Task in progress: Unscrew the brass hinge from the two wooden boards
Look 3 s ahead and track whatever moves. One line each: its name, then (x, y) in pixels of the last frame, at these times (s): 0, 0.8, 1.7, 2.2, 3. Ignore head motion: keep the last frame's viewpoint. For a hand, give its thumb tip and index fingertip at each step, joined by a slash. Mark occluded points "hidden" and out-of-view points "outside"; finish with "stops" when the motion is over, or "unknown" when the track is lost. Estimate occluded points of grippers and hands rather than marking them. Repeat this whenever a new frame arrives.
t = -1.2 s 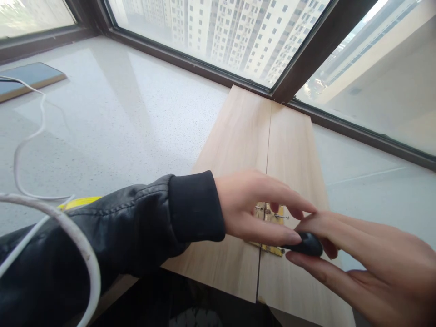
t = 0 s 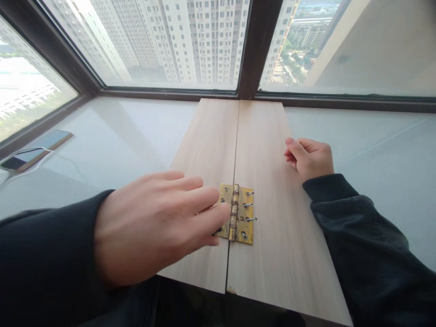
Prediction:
short black-handled screwdriver: (217, 230) (229, 229) (213, 230) (212, 237) (211, 250)
left hand: (218, 228)/(212, 219) (242, 225)/(205, 221) (230, 236)/(189, 232) unknown

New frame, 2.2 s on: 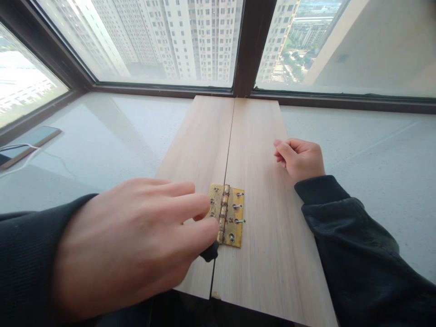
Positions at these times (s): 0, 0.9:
short black-handled screwdriver: (197, 238) (195, 251)

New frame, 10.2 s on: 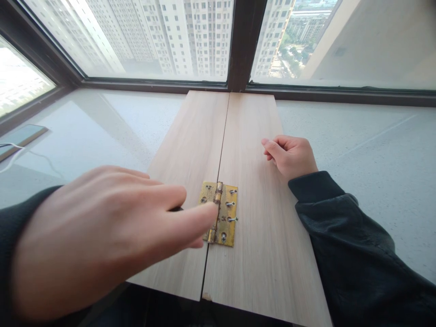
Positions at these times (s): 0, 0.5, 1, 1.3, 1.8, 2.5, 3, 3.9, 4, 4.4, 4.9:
short black-handled screwdriver: hidden (186, 223) (187, 224) (185, 226) (195, 225) (182, 203) (153, 150) (161, 159) stops
silver screw: (233, 191) (233, 191) (233, 191) (233, 191) (233, 191) (233, 191) (233, 191) (229, 187) (229, 183) (225, 194) (226, 194)
right hand: (263, 141)/(268, 158) (263, 141)/(268, 158) (263, 141)/(267, 158) (263, 141)/(267, 158) (262, 141)/(267, 158) (261, 142)/(266, 158) (243, 159)/(252, 168) (238, 185)/(233, 188) (242, 184)/(235, 188) (229, 207)/(238, 210) (246, 207)/(238, 214)

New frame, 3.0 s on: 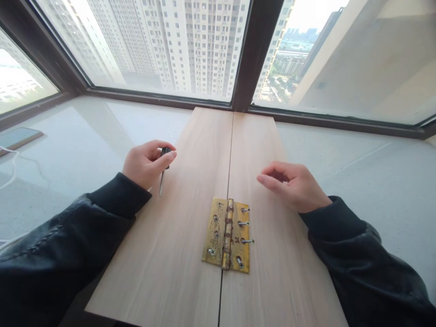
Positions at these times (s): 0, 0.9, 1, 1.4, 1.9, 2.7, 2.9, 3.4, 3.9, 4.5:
short black-handled screwdriver: (164, 163) (169, 172) stops
silver screw: (245, 210) (246, 206) (245, 202) (241, 214) (243, 214) (249, 221) (261, 183) (255, 170) (249, 179) (243, 175)
silver screw: (243, 223) (243, 223) (243, 223) (243, 224) (253, 229) (253, 233) (260, 189) (249, 175) (238, 174) (238, 174)
left hand: (178, 156)/(176, 155) (177, 162)/(177, 162) stops
right hand: (256, 178)/(264, 187) (253, 204)/(248, 207) (257, 204)/(250, 207) (245, 228)/(254, 231) (263, 228)/(256, 236) (261, 225)/(260, 234) (265, 190)/(264, 194) (260, 175)/(258, 177) (258, 177)/(250, 179) (257, 178)/(254, 182)

